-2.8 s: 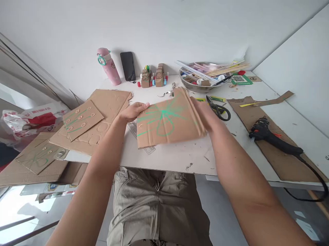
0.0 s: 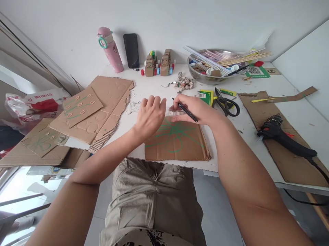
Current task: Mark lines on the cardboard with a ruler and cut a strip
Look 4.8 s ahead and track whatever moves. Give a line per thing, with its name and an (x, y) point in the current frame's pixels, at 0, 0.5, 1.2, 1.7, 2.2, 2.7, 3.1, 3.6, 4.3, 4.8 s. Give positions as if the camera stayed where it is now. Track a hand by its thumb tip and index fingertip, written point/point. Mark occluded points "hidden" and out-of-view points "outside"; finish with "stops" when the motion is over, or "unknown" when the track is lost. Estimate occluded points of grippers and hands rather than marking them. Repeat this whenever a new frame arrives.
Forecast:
black marker pen: (186, 111) (191, 117) (192, 123) (191, 125) (192, 128) (189, 126) (194, 123) stops
clear plastic ruler: (157, 109) (163, 116) (158, 117) (159, 116) (161, 118) (160, 117) (164, 116) (165, 116) (161, 118) (162, 117)
left hand: (158, 106)/(163, 102) (177, 168)/(181, 140) (167, 148)/(163, 125) (165, 147)/(161, 125) (165, 149)/(163, 127) (165, 148)/(163, 126) (163, 147)/(163, 124) (161, 146)/(163, 123) (165, 147)/(163, 126) (163, 145)/(162, 126)
right hand: (167, 122)/(176, 110) (183, 122)/(183, 118) (179, 120)/(185, 125) (184, 120)/(185, 127) (187, 122)/(185, 129) (182, 123)/(180, 127) (184, 123)/(184, 122) stops

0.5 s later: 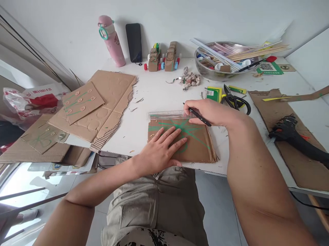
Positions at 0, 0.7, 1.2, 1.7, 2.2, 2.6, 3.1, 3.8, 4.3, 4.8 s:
black marker pen: (198, 115) (200, 122) (198, 125) (199, 128) (196, 126) (201, 122) (200, 122) (199, 123) (199, 123) (202, 100)
left hand: (182, 168)/(186, 139) (171, 148)/(167, 123) (169, 147)/(166, 124) (169, 148)/(167, 125) (169, 148)/(167, 125) (167, 147)/(167, 122) (165, 146)/(167, 122) (169, 147)/(167, 124) (167, 145)/(166, 125) (166, 144)/(167, 124)
right hand: (189, 121)/(189, 117) (185, 118)/(191, 124) (190, 119)/(191, 126) (193, 121)/(191, 128) (188, 122)/(186, 126) (190, 122)/(190, 121) (191, 122)/(189, 122) (190, 121)/(189, 122) (189, 122)/(188, 122) (183, 101)/(180, 114)

